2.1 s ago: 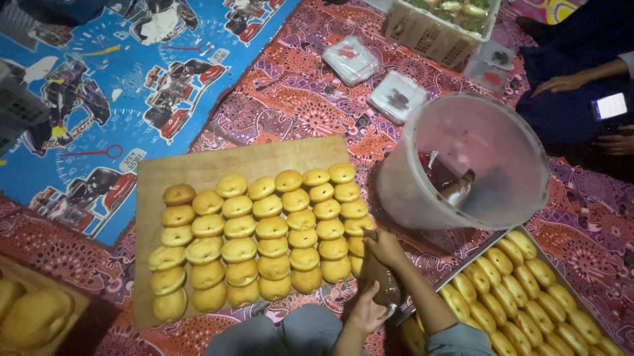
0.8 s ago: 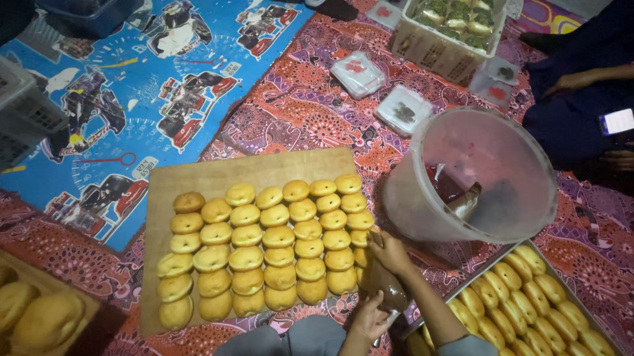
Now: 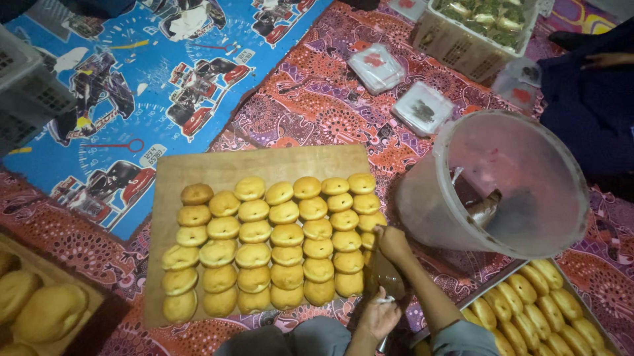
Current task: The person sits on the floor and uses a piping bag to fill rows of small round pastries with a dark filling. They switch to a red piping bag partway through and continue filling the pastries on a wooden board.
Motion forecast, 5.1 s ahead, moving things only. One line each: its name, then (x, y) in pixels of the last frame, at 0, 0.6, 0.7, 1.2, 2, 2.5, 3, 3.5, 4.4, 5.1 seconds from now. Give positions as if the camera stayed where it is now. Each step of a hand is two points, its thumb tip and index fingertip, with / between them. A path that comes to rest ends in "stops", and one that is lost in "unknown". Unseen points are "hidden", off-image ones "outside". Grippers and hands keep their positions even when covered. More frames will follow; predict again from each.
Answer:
piping bag of chocolate filling: (385, 274) (383, 273) (385, 273) (388, 270) (376, 250) (371, 245) (373, 245) (377, 288) (389, 265) (377, 236)
left hand: (380, 286)/(398, 287) (380, 285)/(393, 287) (384, 284)/(389, 284) (388, 288)/(389, 274) (373, 257)/(368, 245) (367, 248)/(367, 240) (369, 250)/(368, 239) (369, 306)/(365, 298) (379, 269)/(373, 258) (365, 236)/(367, 232)
right hand: (376, 228)/(377, 233) (379, 228)/(382, 235) (381, 226)/(382, 234) (384, 241)/(390, 228) (376, 216)/(376, 220) (374, 205)/(375, 213) (374, 206)/(378, 213) (380, 266)/(376, 255) (375, 228)/(372, 219) (365, 204)/(372, 204)

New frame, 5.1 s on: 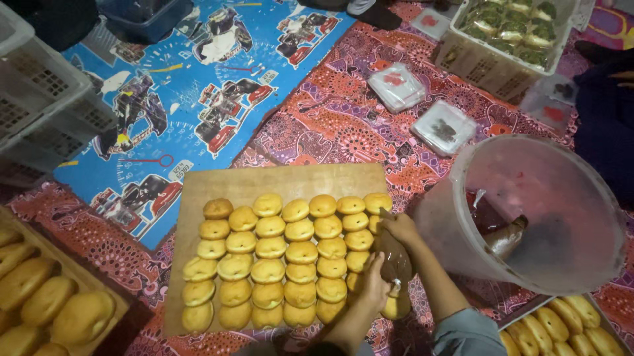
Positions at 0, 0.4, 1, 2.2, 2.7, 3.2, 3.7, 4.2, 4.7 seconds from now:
piping bag of chocolate filling: (393, 256) (391, 253) (389, 252) outside outside outside outside stops
left hand: (380, 255)/(383, 252) (373, 251)/(378, 254) (374, 248)/(380, 253) outside outside outside outside outside outside
right hand: (382, 222)/(390, 223) (382, 215)/(383, 211) (382, 213)/(384, 219) outside/(319, 355) (332, 344)/(332, 339) (332, 331)/(329, 334) (332, 320)/(341, 319) (339, 315)/(340, 320) (342, 316)/(340, 321)

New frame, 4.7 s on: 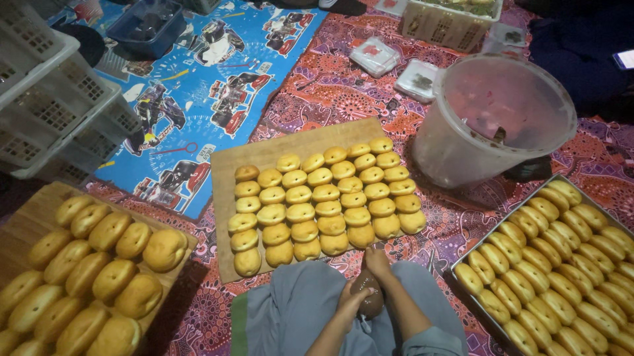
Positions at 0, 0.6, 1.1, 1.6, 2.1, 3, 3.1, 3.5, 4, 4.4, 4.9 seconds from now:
piping bag of chocolate filling: (368, 291) (368, 288) (382, 284) (385, 266) (385, 263) (385, 259) (386, 259) (386, 259) (387, 260) (391, 262) (383, 245)
left hand: (371, 290)/(363, 277) (373, 292)/(363, 275) (382, 291)/(371, 272) (379, 275)/(381, 257) (380, 271)/(382, 256) (381, 268)/(383, 253) (382, 268)/(383, 255) (382, 270)/(383, 254) (383, 271)/(385, 253) (386, 275)/(387, 256) (383, 265)/(377, 240)
right hand: (366, 242)/(365, 250) (366, 257)/(371, 254) (375, 247)/(377, 237) (372, 232)/(370, 222) (370, 231)/(369, 226) (367, 225)/(367, 225) (368, 225)/(368, 226) (370, 224)/(371, 228) (374, 228)/(372, 226) (375, 228)/(374, 224) (375, 217)/(382, 198)

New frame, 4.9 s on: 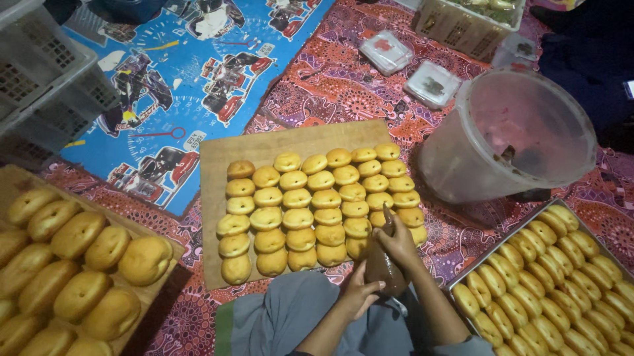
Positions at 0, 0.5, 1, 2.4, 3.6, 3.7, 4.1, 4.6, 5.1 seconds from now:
piping bag of chocolate filling: (383, 263) (386, 249) (390, 253) (385, 249) (379, 234) (378, 233) (380, 235) stops
left hand: (383, 285)/(377, 256) (389, 264)/(372, 241) (387, 269)/(375, 245) (383, 267)/(369, 243) (373, 254)/(372, 241) (373, 254)/(370, 239) (374, 254)/(372, 237) (378, 257)/(378, 241) (378, 255)/(380, 238)
right hand: (378, 233)/(386, 213) (374, 227)/(377, 213) (372, 221)/(370, 217) (364, 219)/(366, 225) (358, 203)/(360, 203) (357, 201)/(359, 202) (361, 201)/(365, 206) (364, 201)/(363, 204) (365, 198)/(361, 196)

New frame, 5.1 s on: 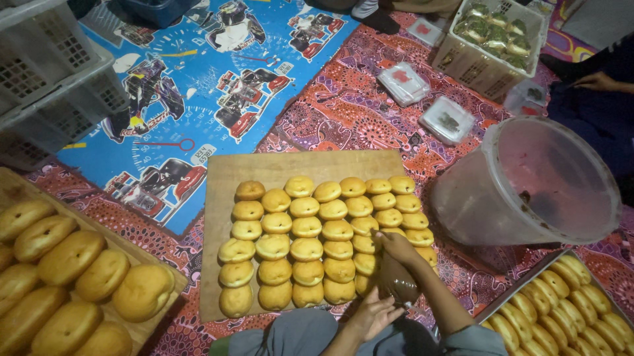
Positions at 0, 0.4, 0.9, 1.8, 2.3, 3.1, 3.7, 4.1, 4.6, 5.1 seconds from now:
piping bag of chocolate filling: (397, 277) (395, 264) (385, 245) (387, 248) (379, 302) outside (370, 241) (365, 236) (363, 238) (358, 231)
left hand: (392, 299)/(392, 279) (381, 289)/(388, 266) (376, 269)/(377, 252) (380, 273)/(374, 259) (385, 325)/(373, 287) outside/(372, 348) (355, 262)/(354, 247) (350, 254)/(351, 248) (352, 256)/(347, 258) (354, 250)/(355, 249)
right hand: (377, 233)/(372, 229) (377, 219)/(376, 223) (366, 204)/(365, 214) (373, 204)/(372, 213) (378, 268)/(376, 258) (375, 320)/(372, 300) (357, 210)/(361, 204) (353, 204)/(357, 198) (353, 205)/(363, 197) (344, 193)/(361, 199)

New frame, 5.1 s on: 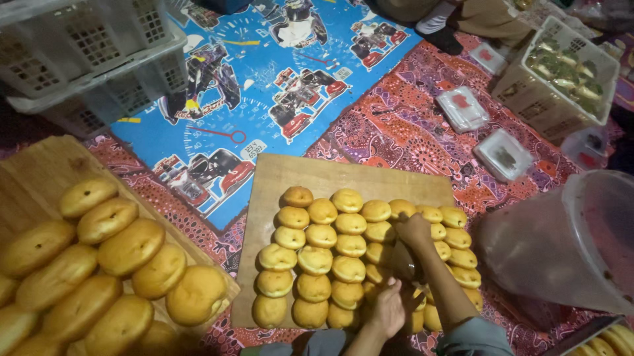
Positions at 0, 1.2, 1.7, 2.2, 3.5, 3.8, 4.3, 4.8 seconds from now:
piping bag of chocolate filling: (403, 260) (407, 260) (409, 261) (426, 285) outside outside outside (401, 274)
left hand: (400, 283)/(401, 281) (405, 283)/(400, 281) (405, 282)/(405, 277) (400, 283)/(406, 270) outside outside outside/(372, 352) (408, 276)/(409, 266)
right hand: (392, 216)/(407, 224) (396, 224)/(405, 217) (405, 223)/(404, 217) (446, 242)/(440, 245) outside outside (386, 304)/(383, 320) (401, 224)/(397, 224)

